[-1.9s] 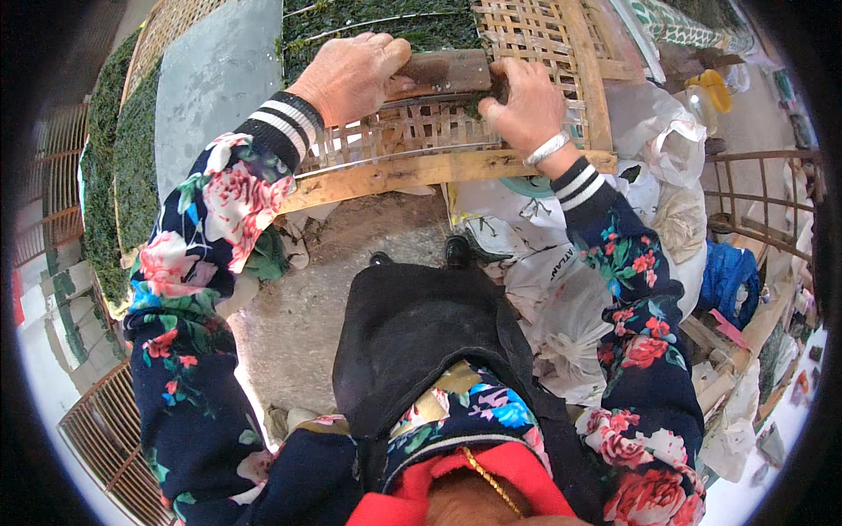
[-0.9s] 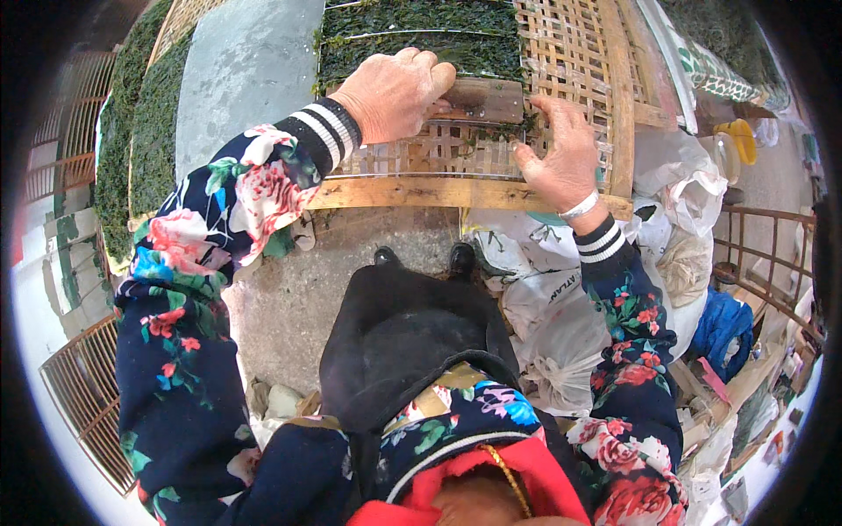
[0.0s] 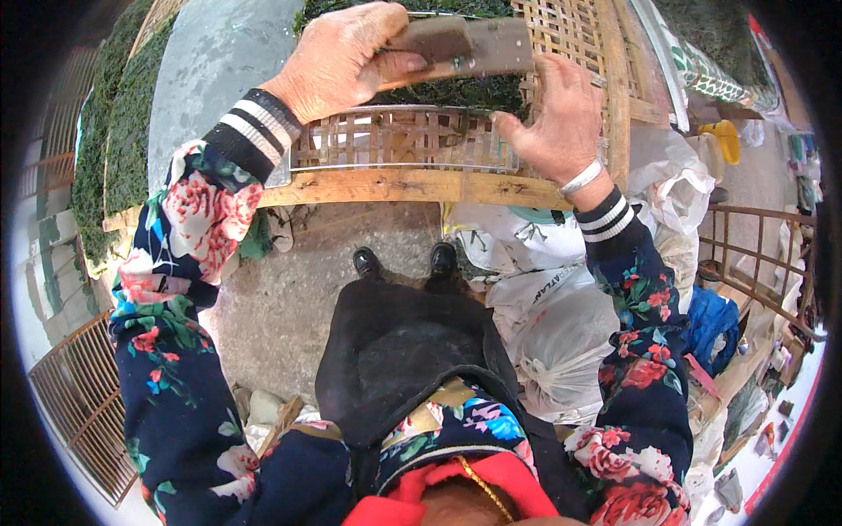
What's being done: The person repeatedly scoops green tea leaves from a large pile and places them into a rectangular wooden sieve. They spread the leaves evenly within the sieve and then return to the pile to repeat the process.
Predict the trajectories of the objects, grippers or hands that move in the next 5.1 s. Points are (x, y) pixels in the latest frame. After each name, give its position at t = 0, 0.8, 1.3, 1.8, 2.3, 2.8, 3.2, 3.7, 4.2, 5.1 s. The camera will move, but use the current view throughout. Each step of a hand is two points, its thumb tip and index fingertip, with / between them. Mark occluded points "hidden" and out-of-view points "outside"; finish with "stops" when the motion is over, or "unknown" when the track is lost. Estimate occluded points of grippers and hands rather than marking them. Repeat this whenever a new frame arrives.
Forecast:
wooden block: (454, 49) (455, 49) (459, 83) (487, 95) hidden hidden hidden hidden hidden hidden
large clump of green leaves: hidden hidden hidden hidden (94, 197) (94, 197) (94, 197) (90, 197) (93, 193) (49, 227)
left hand: (409, 65)/(398, 36) (418, 72)/(372, 48) (424, 90)/(413, 62) (436, 102)/(437, 78) (158, 171)/(130, 137) (123, 195)/(96, 215) (112, 206)/(93, 203) (105, 213)/(99, 205) (102, 203)/(101, 201) unknown
right hand: (500, 107)/(525, 56) (454, 118)/(457, 84) (535, 87)/(536, 65) (532, 66)/(532, 42) (242, 62)/(249, 29) (247, 89)/(267, 37) (255, 88)/(288, 34) (262, 81)/(296, 24) (264, 83)/(295, 28) (270, 85)/(297, 33)

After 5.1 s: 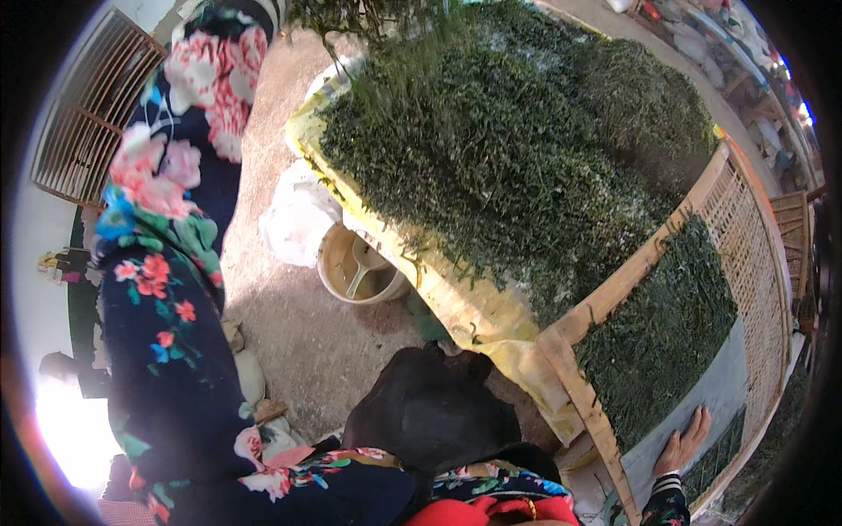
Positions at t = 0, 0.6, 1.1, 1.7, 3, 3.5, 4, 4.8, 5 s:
large clump of green leaves: (368, 20) (397, 9) (395, 68) (442, 123) (362, 19) (399, 98) (449, 127) (420, 47) (386, 3)
handful of green leaf strands: hidden hidden (430, 117) (520, 107) (492, 95) (424, 130) (609, 148) (575, 231) (566, 191)
left hand: outside outside (370, 61)/(355, 41) (420, 169)/(413, 96) outside (383, 94)/(368, 52) (452, 153)/(472, 78) (395, 18)/outside outside
right hand: (677, 430)/(700, 410) (602, 240)/(649, 171) (411, 100)/(419, 114) (517, 59)/(521, 83) (465, 86)/(477, 85) (419, 115)/(427, 123) (625, 139)/(617, 155) (576, 201)/(578, 213) (567, 158)/(570, 168)

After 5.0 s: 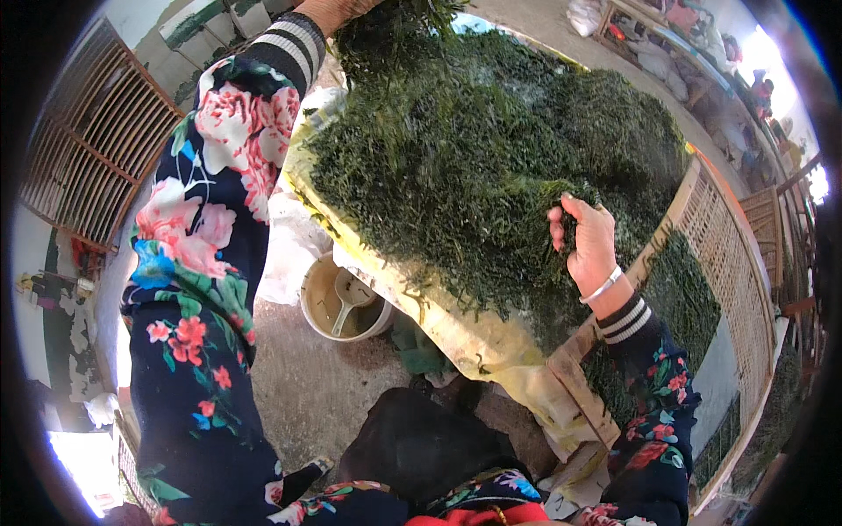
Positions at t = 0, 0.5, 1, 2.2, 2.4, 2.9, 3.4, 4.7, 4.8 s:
large clump of green leaves: (395, 33) (434, 72) (415, 163) (347, 43) (372, 47) (411, 135) (451, 163) (418, 63) (426, 69)
handful of green leaf strands: (563, 221) (431, 158) (571, 175) (528, 205) (498, 124) (445, 175) (593, 178) (475, 145) (443, 151)
left hand: outside (420, 12)/(436, 7) (403, 199)/(403, 122) outside outside (394, 139)/(374, 93) (428, 178)/(449, 110) outside outside
right hand: (564, 190)/(566, 199) (419, 124)/(421, 126) (567, 172)/(572, 177) (518, 183)/(521, 180) (479, 113)/(481, 113) (438, 149)/(433, 151) (607, 154)/(603, 154) (483, 110)/(475, 116) (442, 109)/(440, 119)

